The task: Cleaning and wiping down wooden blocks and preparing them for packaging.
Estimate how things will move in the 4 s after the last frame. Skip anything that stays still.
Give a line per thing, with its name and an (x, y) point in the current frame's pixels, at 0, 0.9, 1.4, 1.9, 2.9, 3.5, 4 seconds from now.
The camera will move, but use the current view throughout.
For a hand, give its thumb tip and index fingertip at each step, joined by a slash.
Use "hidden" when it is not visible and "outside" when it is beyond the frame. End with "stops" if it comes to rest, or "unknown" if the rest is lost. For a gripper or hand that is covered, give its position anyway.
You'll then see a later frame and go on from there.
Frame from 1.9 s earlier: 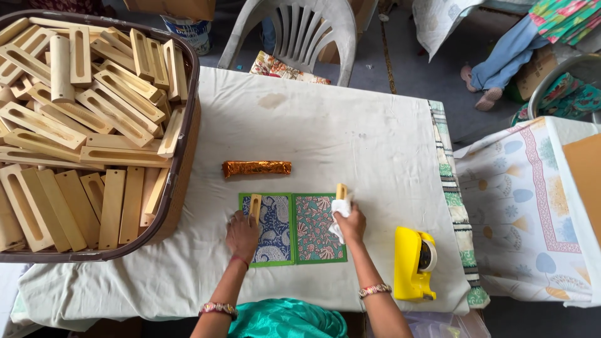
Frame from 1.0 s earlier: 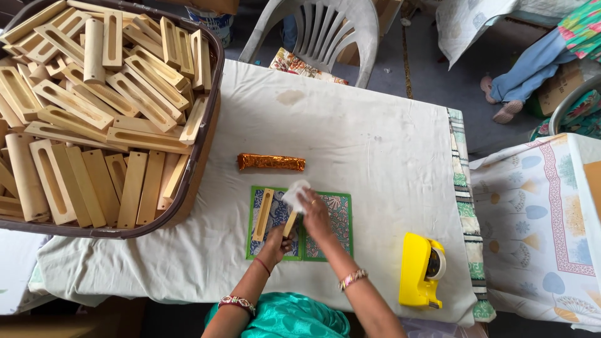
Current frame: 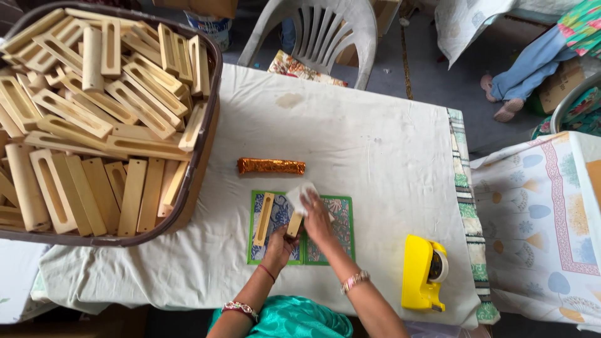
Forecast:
white wiping cloth: (300, 197) (298, 229) (305, 215) (309, 218) (313, 209) (326, 212) (325, 210)
slotted wooden block: (297, 218) (300, 214) (296, 227) (294, 230) (303, 225) (305, 220) (308, 220)
left hand: (286, 225)/(295, 223) (292, 235)/(295, 222) (291, 232)/(288, 222) (294, 232)/(290, 214) (290, 230)/(289, 210) (302, 226)/(296, 219) (306, 229)/(293, 207)
right hand: (310, 214)/(298, 196) (309, 243)/(290, 228) (304, 230)/(298, 225) (301, 235)/(295, 231) (313, 218)/(313, 207) (328, 218)/(322, 206) (328, 220)/(322, 206)

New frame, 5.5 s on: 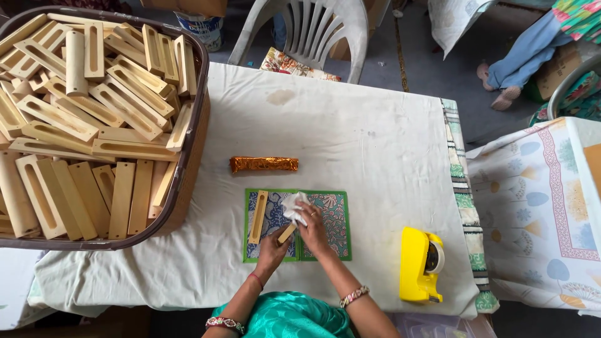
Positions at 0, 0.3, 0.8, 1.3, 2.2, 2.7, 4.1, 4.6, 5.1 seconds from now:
white wiping cloth: (294, 206) (315, 200) (307, 204) (316, 205) (295, 236) (293, 240) (362, 218) stops
slotted wooden block: (290, 229) (296, 222) (299, 228) (306, 215) (289, 216) (290, 215) (279, 218) (292, 223) (298, 230)
slotted wooden block: (257, 217) (257, 217) (257, 217) (257, 217) (257, 217) (257, 217) (244, 224) (280, 227) (290, 232)
left hand: (291, 238)/(289, 227) (282, 226)/(286, 226) (289, 233)/(296, 238) (297, 226)/(305, 232) (281, 219)/(293, 233) (281, 218)/(293, 227) (247, 223)/(255, 226) (282, 226)/(288, 220) (293, 233)/(296, 225)
right hand: (296, 221)/(294, 211) (315, 206)/(314, 195) (308, 216)/(305, 206) (319, 205)/(317, 200) (296, 245)/(290, 237) (295, 253)/(284, 246) (282, 221)/(274, 214) (292, 222)/(290, 218) (295, 230)/(294, 221)

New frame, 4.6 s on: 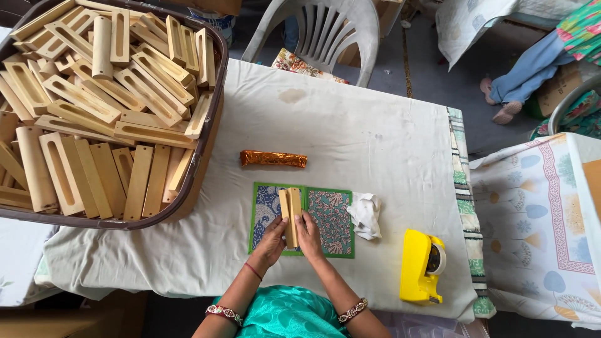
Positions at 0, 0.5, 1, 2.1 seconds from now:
slotted wooden block: (296, 216) (302, 222) (304, 226) (306, 234)
slotted wooden block: (286, 218) (296, 223) (300, 227) (301, 236)
left hand: (286, 218)/(292, 213) (297, 225)/(300, 218) (300, 224)/(298, 212) (303, 224)/(299, 210)
right hand: (296, 215)/(294, 211) (299, 223)/(298, 214) (303, 228)/(304, 216) (302, 241)/(301, 224)

